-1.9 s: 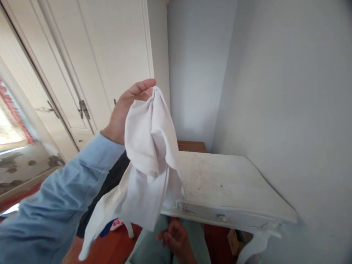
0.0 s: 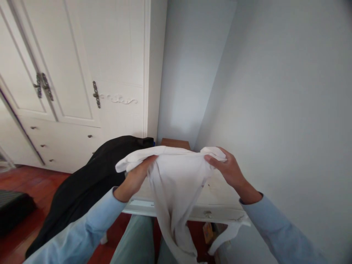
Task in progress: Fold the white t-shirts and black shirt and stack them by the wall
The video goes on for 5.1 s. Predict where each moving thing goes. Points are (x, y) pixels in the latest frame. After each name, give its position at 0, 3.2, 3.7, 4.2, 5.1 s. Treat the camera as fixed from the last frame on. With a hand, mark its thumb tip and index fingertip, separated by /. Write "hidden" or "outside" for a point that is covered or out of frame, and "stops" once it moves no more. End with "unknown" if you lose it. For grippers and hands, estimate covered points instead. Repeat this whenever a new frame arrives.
white t-shirt with red leaf logo: (175, 183) (180, 193) (181, 192) stops
left hand: (158, 155)/(157, 155) (128, 154)/(126, 149) (130, 158)/(127, 149) (125, 149)/(123, 140) (176, 160)/(173, 153)

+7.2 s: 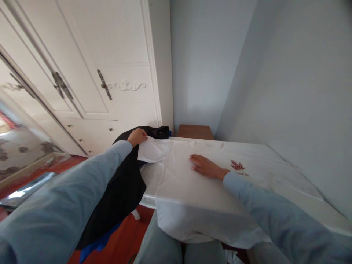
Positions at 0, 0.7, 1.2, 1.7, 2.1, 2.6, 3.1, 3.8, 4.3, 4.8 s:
left hand: (146, 138)/(146, 138) (147, 142)/(144, 139) (154, 138)/(153, 141) (185, 172)/(187, 161) (166, 165)/(164, 159) (162, 165)/(165, 160) (168, 168)/(172, 162) (173, 176)/(173, 166) stops
right hand: (192, 168)/(189, 160) (192, 168)/(189, 161) (193, 168)/(189, 160) (203, 154)/(199, 153) (177, 145)/(178, 142) (173, 141)/(175, 140) (173, 143)/(173, 140) (175, 152)/(173, 146) (169, 149)/(168, 144) (181, 172)/(176, 162)

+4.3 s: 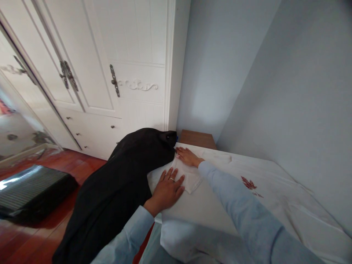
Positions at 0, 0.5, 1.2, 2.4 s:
white t-shirt with red leaf logo: (216, 205) (219, 209) (222, 220) (215, 208)
right hand: (177, 156)/(175, 150) (189, 183)/(183, 171) (190, 198)/(184, 193) (239, 209)/(231, 194)

